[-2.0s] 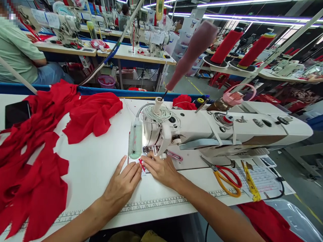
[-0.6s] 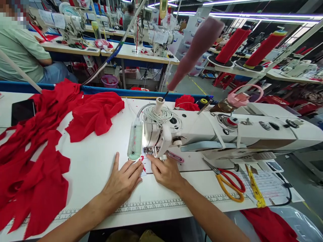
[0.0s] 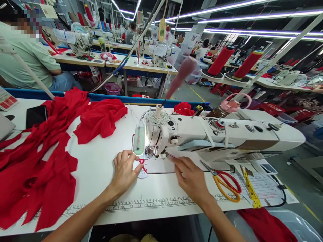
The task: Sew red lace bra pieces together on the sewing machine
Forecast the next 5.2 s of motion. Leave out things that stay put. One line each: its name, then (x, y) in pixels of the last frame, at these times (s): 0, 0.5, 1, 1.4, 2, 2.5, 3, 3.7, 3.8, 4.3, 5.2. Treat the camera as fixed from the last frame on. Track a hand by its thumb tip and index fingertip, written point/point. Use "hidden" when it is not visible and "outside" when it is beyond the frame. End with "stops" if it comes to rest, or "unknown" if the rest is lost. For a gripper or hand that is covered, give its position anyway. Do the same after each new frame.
small white lace piece with red crossed straps: (143, 169) (142, 176) (149, 194) (148, 197) (149, 197) (158, 205) (147, 184) (148, 188) (148, 188) (145, 186) (147, 186)
scissors with red and yellow handles: (221, 180) (204, 191) (185, 203) (168, 204) (174, 202) (182, 198) (183, 205) (184, 208) (184, 209) (196, 205) (213, 172)
left hand: (140, 162)/(138, 161) (143, 165)/(142, 167) (151, 176)/(147, 183) (150, 179)/(146, 185) (154, 180)/(149, 187) (164, 198)/(159, 183) (153, 180)/(155, 183) (155, 185)/(147, 194) (155, 185)/(147, 193) (151, 182)/(150, 188) (143, 182)/(144, 181)

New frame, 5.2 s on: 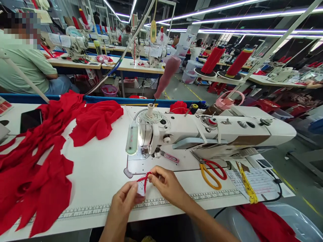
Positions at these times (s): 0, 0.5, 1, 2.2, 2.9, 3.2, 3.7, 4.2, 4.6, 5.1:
small white lace piece with red crossed straps: (142, 186) (138, 165) (135, 168) (142, 160) (143, 159) (143, 158) (142, 160) stops
red lace bra cup piece: hidden hidden hidden hidden hidden hidden hidden hidden (88, 126) (60, 119)
left hand: (137, 182)/(140, 181) (135, 174)/(144, 172) (136, 171)/(139, 166) (141, 164)/(144, 158) (143, 165)/(147, 157) (145, 167)/(148, 158) (142, 168)/(142, 165) (107, 138)/(109, 140) (97, 127)/(92, 123) (70, 110)/(70, 111)
right hand: (148, 174)/(148, 181) (145, 160)/(141, 159) (148, 160)/(143, 160) (156, 158)/(155, 161) (157, 157)/(154, 158) (159, 156)/(156, 155) (168, 149)/(165, 148) (165, 151)/(162, 151) (165, 150)/(163, 150) (161, 154)/(160, 153)

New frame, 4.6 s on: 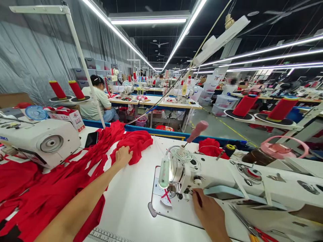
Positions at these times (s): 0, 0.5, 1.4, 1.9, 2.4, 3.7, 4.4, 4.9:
red lace bra cup piece: (127, 149) (115, 142) outside outside (139, 233) (142, 224) (145, 223) (148, 223)
left hand: (133, 151)/(129, 147) (123, 137)/(121, 137) (138, 165)/(141, 165) (148, 214)/(152, 201) (153, 193)/(154, 199) (163, 191)/(161, 195) stops
right hand: (196, 193)/(193, 193) (192, 197)/(189, 195) (156, 227)/outside (157, 230)/outside (158, 232)/outside (170, 208)/(168, 210) (171, 208)/(169, 211) (173, 205)/(172, 210)

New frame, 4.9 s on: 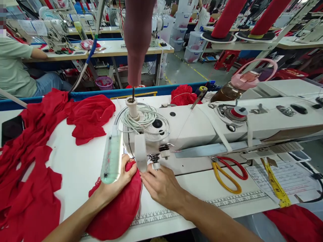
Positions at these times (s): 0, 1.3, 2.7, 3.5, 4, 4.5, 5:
red lace bra cup piece: (116, 207) (119, 204) (117, 206) (114, 204) (111, 201) (112, 201) (112, 193)
left hand: (134, 162)/(129, 168) (130, 165)/(124, 174) (133, 163)/(127, 170) (120, 165)/(123, 165) (128, 181)/(137, 172) (126, 181)/(138, 172) (126, 176)/(137, 168)
right hand: (144, 174)/(144, 178) (140, 175)/(140, 169) (139, 176)/(139, 167) (140, 177)/(137, 167) (140, 177)/(138, 168) (147, 172)/(137, 164) (150, 170)/(139, 159)

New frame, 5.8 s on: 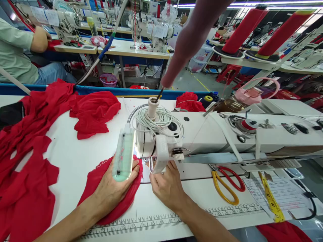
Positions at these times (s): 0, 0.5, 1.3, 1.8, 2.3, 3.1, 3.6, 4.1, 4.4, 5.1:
red lace bra cup piece: (111, 191) (112, 191) (114, 192) (113, 187) (114, 184) (114, 183) (114, 184) (114, 184) (114, 183) (112, 178)
left hand: (127, 176)/(140, 169) (126, 175)/(138, 169) (131, 174)/(142, 165) (132, 173)/(141, 164) (133, 170)/(141, 164) (132, 170)/(142, 162) (133, 172)/(142, 165) (133, 172)/(143, 164) (132, 171)/(142, 164) (125, 189)/(126, 192)
right hand: (155, 168)/(152, 174) (153, 172)/(143, 163) (152, 172)/(146, 172) (157, 169)/(154, 176) (158, 169)/(153, 172) (163, 162)/(156, 161) (164, 161)/(155, 155) (162, 168)/(156, 171) (160, 167)/(156, 172) (157, 162)/(153, 164)

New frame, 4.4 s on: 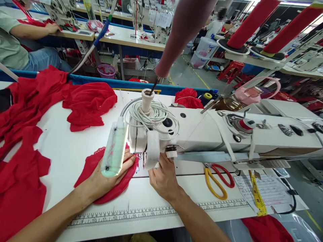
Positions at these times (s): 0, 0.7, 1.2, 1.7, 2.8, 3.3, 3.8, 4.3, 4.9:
red lace bra cup piece: (106, 177) (104, 171) (108, 161) (106, 165) (107, 165) stops
left hand: (125, 165)/(136, 159) (117, 183)/(118, 186) (126, 163)/(124, 160) (121, 168)/(131, 170) (126, 173)/(131, 173) (127, 172)/(135, 170) (129, 173)/(134, 173) (128, 173)/(136, 172) (129, 172)/(137, 174)
right hand: (153, 162)/(149, 168) (151, 157)/(147, 159) (148, 175)/(135, 167) (149, 178)/(136, 172) (147, 176)/(138, 170) (145, 179)/(137, 174) stops

